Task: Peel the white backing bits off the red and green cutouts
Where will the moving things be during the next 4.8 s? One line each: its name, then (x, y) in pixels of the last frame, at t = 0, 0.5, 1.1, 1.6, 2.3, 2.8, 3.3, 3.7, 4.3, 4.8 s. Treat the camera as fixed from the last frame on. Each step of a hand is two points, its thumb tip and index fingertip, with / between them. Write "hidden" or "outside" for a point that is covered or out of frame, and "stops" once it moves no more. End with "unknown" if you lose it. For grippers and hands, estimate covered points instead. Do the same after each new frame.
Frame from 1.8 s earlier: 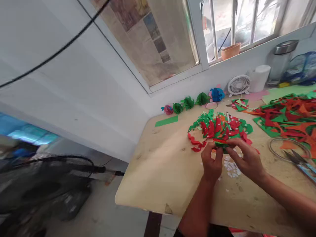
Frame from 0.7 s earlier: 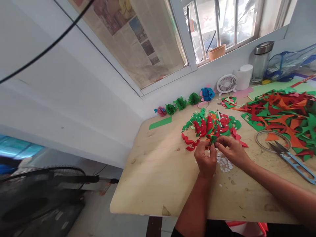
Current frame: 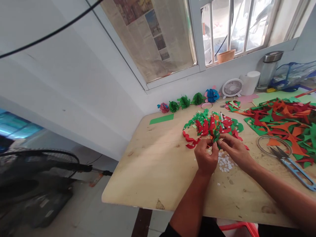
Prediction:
green folded paper cutout: (216, 137) (218, 138) (219, 141) (220, 142) (219, 141) (219, 142) (217, 141) (214, 142) (213, 138) (215, 140)
right hand: (218, 142)/(216, 141) (219, 141)/(217, 143) (220, 140)/(217, 148) (220, 139)/(221, 151) (221, 139)/(221, 149) (222, 138)/(221, 149) (218, 142)/(215, 144) (216, 143)/(215, 143) (217, 144)/(218, 149) (217, 143)/(218, 148)

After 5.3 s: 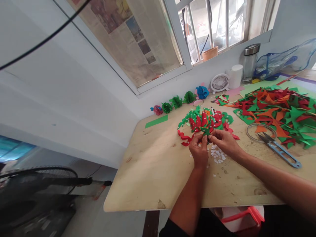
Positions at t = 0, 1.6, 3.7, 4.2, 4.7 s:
green folded paper cutout: (206, 133) (188, 111) (186, 115) stops
red paper cutout with white dots: (186, 144) (186, 144) (186, 144) (192, 145) (192, 145)
left hand: (206, 137)/(207, 136) (187, 108)/(186, 108) (185, 145)/(184, 141) (189, 146)/(190, 144) (188, 146)/(190, 146)
right hand: (209, 137)/(211, 141) (206, 141)/(206, 147) unknown

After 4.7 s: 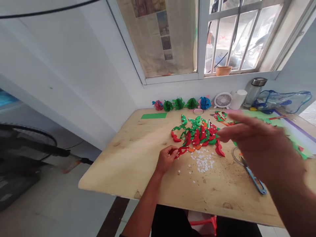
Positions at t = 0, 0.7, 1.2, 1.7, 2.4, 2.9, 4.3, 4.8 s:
red paper cutout with white dots: (182, 151) (199, 148) (200, 154) stops
red paper cutout with white dots: (175, 138) (175, 138) (175, 138) (177, 138) (185, 144) (190, 148) (198, 149) (198, 148)
left hand: (178, 151)/(180, 151) (198, 150)/(199, 149) (182, 141)/(183, 140) (175, 138)/(177, 138) (185, 144)/(185, 142) (186, 145)/(189, 143) (200, 150)/(200, 151) (199, 148)/(198, 149)

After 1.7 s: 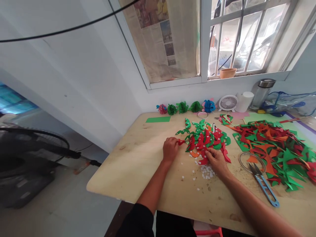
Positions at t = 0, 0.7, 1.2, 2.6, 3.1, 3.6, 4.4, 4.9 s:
red paper cutout with white dots: (180, 142) (188, 149) (193, 154) (202, 154) (202, 154) (201, 155) (201, 157) (201, 158)
left hand: (179, 143)/(181, 142) (189, 149)/(189, 146) (190, 150)/(192, 148) (204, 155)/(205, 156) (203, 153)/(202, 155) (203, 152)/(201, 154) (203, 155)/(200, 156) (203, 157)/(199, 158)

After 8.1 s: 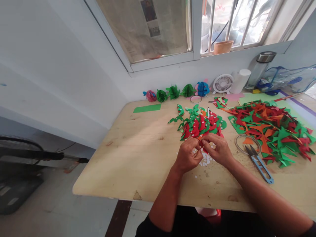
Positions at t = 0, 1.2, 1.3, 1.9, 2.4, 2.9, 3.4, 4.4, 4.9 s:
red paper cutout with white dots: (201, 144) (201, 145) (199, 146) (201, 148) (202, 150) (203, 151) (205, 152) (203, 148) (201, 146)
red paper cutout with white dots: (200, 143) (200, 143) (199, 143) (200, 145) (201, 147) (201, 148) (204, 149) (201, 145) (197, 145)
left hand: (199, 152)/(198, 153) (200, 151)/(197, 151) (199, 149)/(196, 150) (200, 148)/(196, 149) (202, 149)/(198, 150) (203, 149)/(198, 151) (205, 150)/(201, 152) (201, 142)/(200, 144) (198, 140)/(197, 141)
right hand: (204, 142)/(201, 145) (208, 135)/(209, 143) (207, 136)/(208, 143) (205, 140)/(201, 141) (204, 140)/(203, 142) (204, 139)/(204, 142) (204, 139)/(204, 141) (201, 139)/(203, 142) (201, 140)/(202, 144)

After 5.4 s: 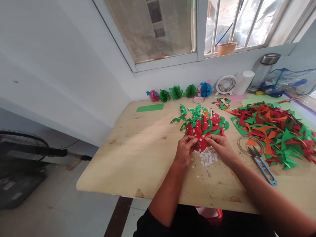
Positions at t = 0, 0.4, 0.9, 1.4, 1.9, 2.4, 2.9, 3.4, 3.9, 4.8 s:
right hand: (205, 138)/(206, 146) (205, 139)/(203, 140) (205, 142)/(199, 136) (204, 144)/(198, 141) (206, 141)/(203, 139) (208, 140)/(204, 136) (208, 139)/(204, 136) (206, 141)/(203, 134) (204, 142)/(202, 135) (202, 144)/(200, 134)

